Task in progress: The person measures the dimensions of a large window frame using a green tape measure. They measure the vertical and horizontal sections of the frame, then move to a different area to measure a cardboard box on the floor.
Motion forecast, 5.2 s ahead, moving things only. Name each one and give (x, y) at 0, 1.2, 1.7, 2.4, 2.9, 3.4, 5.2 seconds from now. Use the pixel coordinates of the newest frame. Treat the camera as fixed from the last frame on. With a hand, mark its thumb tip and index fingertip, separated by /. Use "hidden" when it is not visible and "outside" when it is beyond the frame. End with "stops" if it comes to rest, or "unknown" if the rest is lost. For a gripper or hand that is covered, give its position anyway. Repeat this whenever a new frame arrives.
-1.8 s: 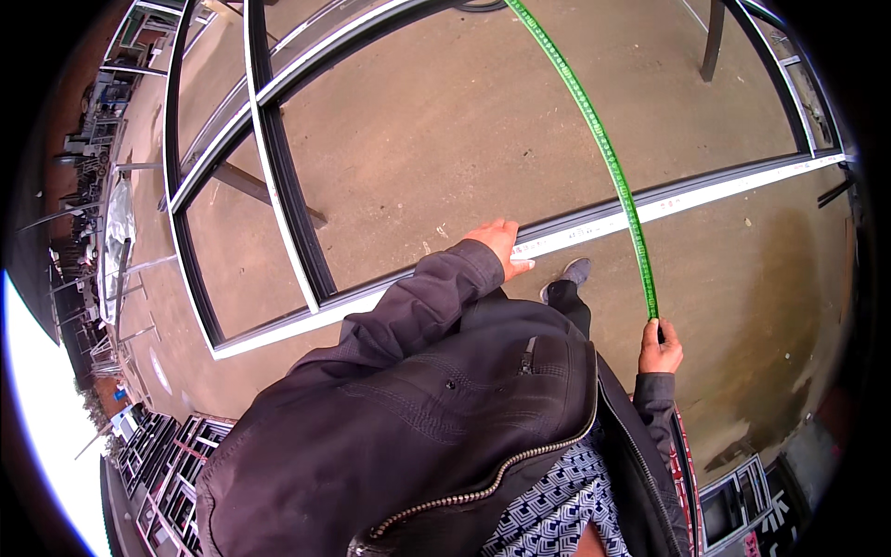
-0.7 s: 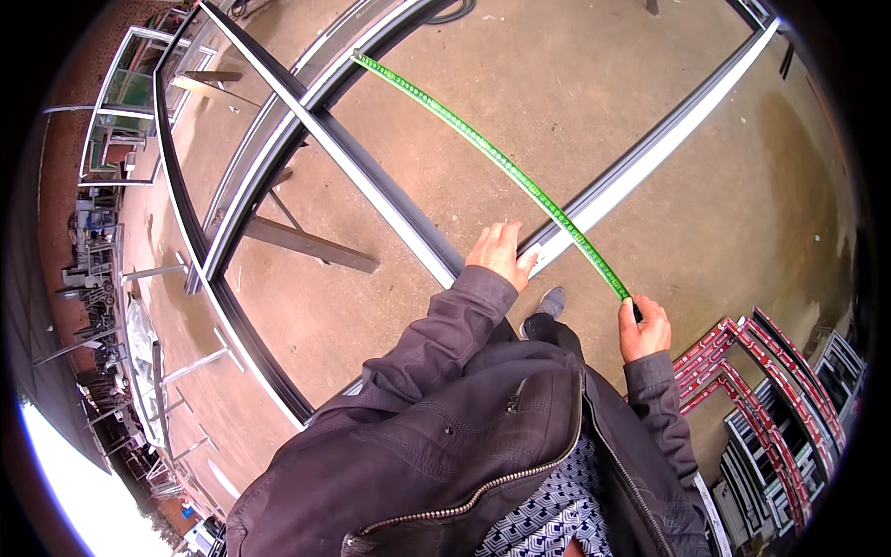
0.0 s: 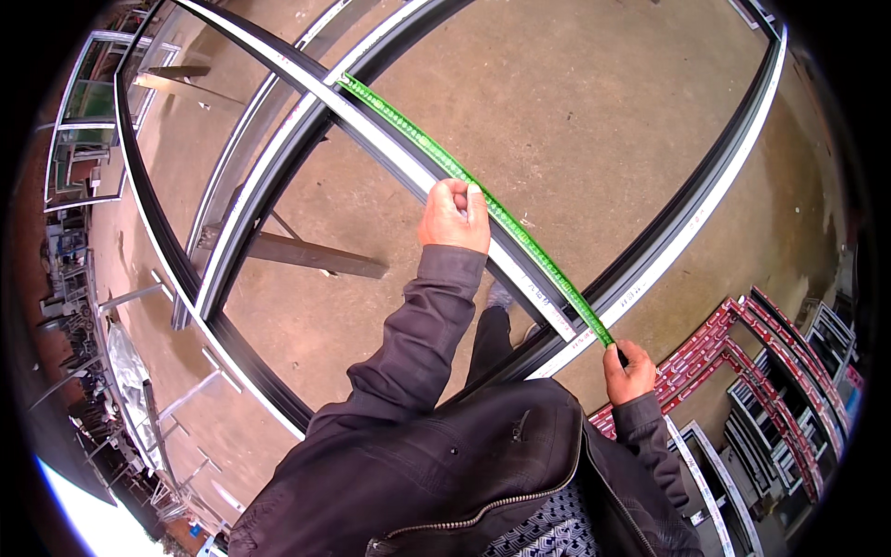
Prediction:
green tape measure: (487, 202) (530, 254) (533, 258) stops
left hand: (475, 188)/(463, 189) (455, 173)/(438, 171) stops

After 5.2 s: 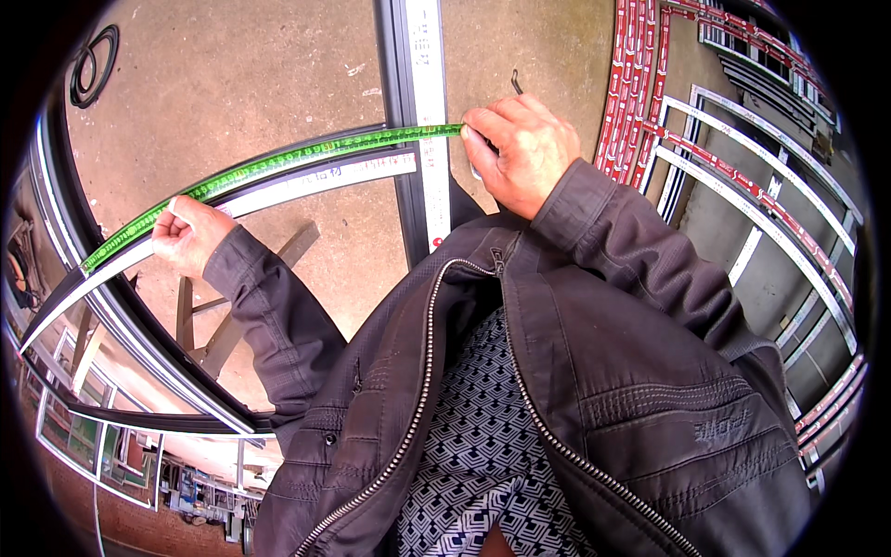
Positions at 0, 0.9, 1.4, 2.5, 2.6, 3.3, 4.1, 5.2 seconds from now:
green tape measure: (299, 155) (282, 147) (257, 103) (269, 186) (267, 187) (269, 193) (285, 202) (293, 207)
left hand: (173, 201)/(175, 211) (175, 200)/(177, 211) (359, 210)/(352, 213) (410, 222)/(407, 215) (412, 227)/(409, 219) (414, 246)/(413, 237) (411, 254)/(409, 245) (406, 257)/(410, 251)
right hand: (470, 135)/(475, 128) (478, 130)/(479, 121) (527, 98)/(524, 86) (496, 160)/(499, 147) (493, 162)/(497, 149) (472, 171)/(478, 156) (467, 176)/(471, 167) (467, 177)/(469, 169)

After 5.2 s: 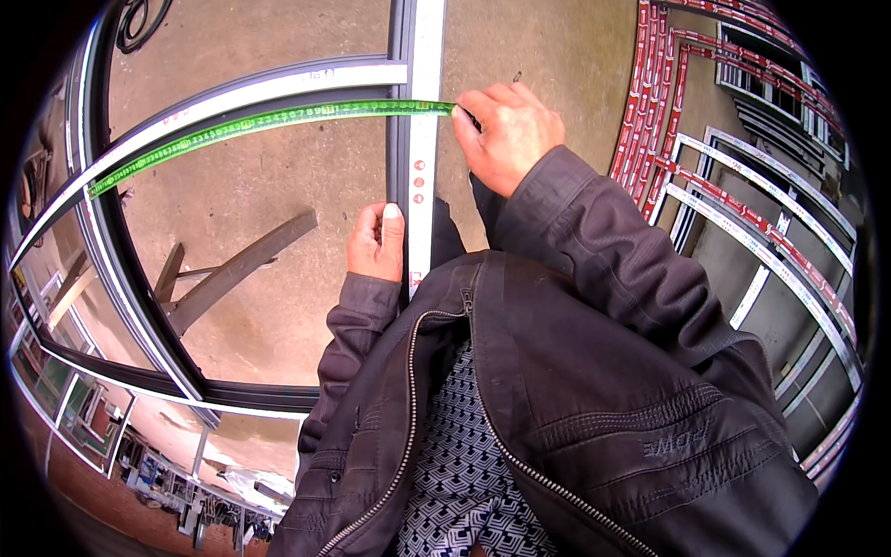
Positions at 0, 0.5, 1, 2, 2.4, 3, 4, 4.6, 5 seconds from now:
green tape measure: (285, 116) (288, 117) (288, 118) (269, 119) (288, 106) (313, 137) (344, 306) (323, 349) (319, 387)
left hand: (391, 208)/(398, 210) (391, 209)/(397, 211) (393, 210)/(395, 211) (388, 209)/(388, 211) (381, 213)/(376, 218) (393, 251)/(390, 245) (398, 341)/(394, 334) (338, 395)/(328, 393) (299, 388)/(284, 385)
right hand: (465, 114)/(468, 111) (463, 119)/(469, 116) (463, 119)/(469, 116) (486, 119)/(485, 111) (512, 97)/(508, 89) (534, 163)/(537, 147) (507, 320)/(510, 305) (469, 374)/(471, 364) (459, 387)/(462, 379)

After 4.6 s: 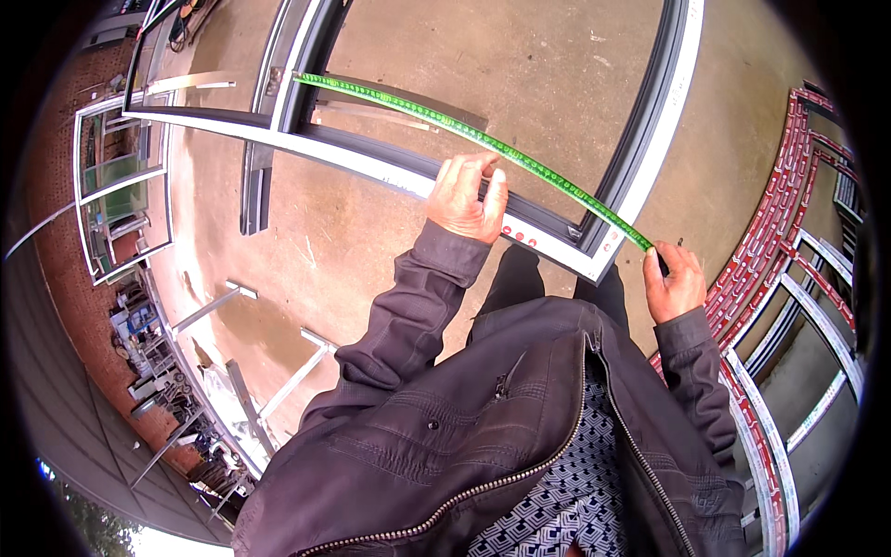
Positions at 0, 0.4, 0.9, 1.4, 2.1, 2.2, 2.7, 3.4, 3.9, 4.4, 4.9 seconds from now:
green tape measure: (494, 145) (464, 175) (476, 178) (504, 190) (507, 192) (508, 192) (512, 193) (511, 193) (511, 194) (507, 192) (568, 167)
left hand: (499, 174)/(495, 156) (438, 160)/(426, 140) (427, 154)/(418, 139) (415, 149)/(405, 136) stops
right hand: (655, 254)/(658, 246) (632, 276)/(635, 270) (629, 271)/(635, 266) (624, 267)/(627, 264) (623, 266)/(627, 264) (623, 266)/(626, 264) (624, 264)/(628, 262) (624, 264)/(628, 263) (622, 263)/(627, 264) (622, 264)/(626, 262) (683, 242)/(678, 238)

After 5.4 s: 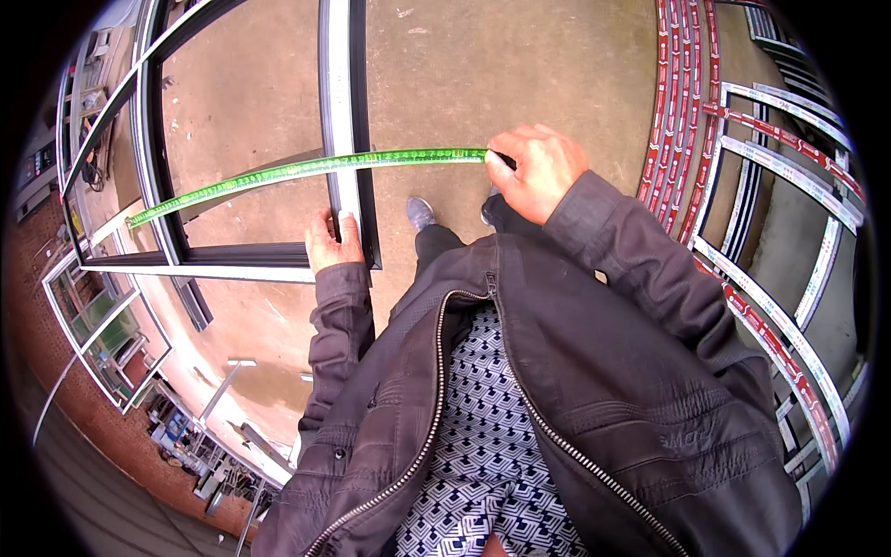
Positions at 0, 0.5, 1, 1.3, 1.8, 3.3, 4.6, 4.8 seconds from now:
green tape measure: (320, 166) (296, 223) (267, 244) (268, 242) (276, 240) (292, 236) stops
left hand: (346, 213)/(329, 210) (315, 243)/(307, 236) (256, 254)/(251, 250) (254, 250)/(247, 247) (247, 245)/(244, 245) (242, 243)/(237, 246) stops
right hand: (496, 160)/(497, 156) (442, 211)/(450, 205) (406, 250)/(413, 239) (412, 252)/(421, 239) (408, 250)/(418, 241) (400, 244)/(407, 238) stops

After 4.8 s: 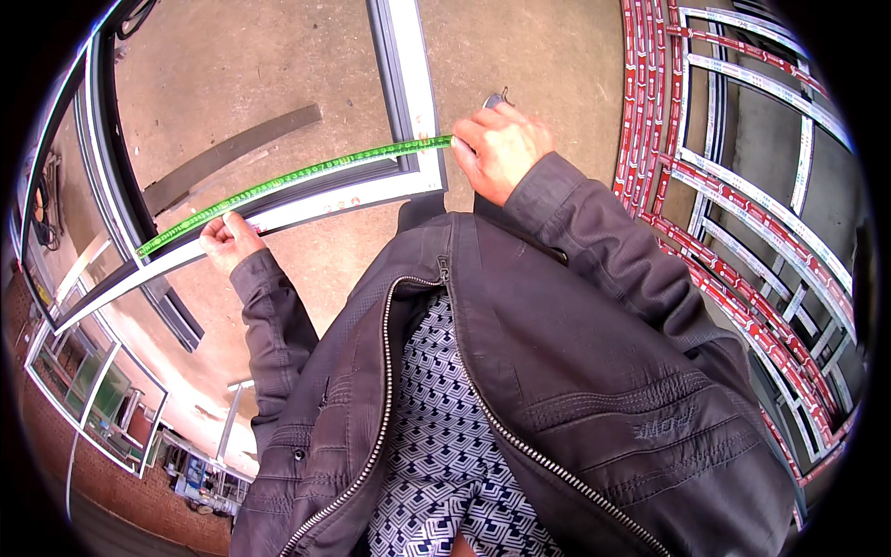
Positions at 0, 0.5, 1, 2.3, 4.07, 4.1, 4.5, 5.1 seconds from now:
green tape measure: (306, 171) (302, 120) outside hidden hidden hidden hidden hidden
left hand: (227, 211)/(221, 220) (248, 206)/(240, 217) (491, 4)/(481, 4) unknown
right hand: (463, 146)/(466, 141) (489, 96)/(489, 95) outside unknown

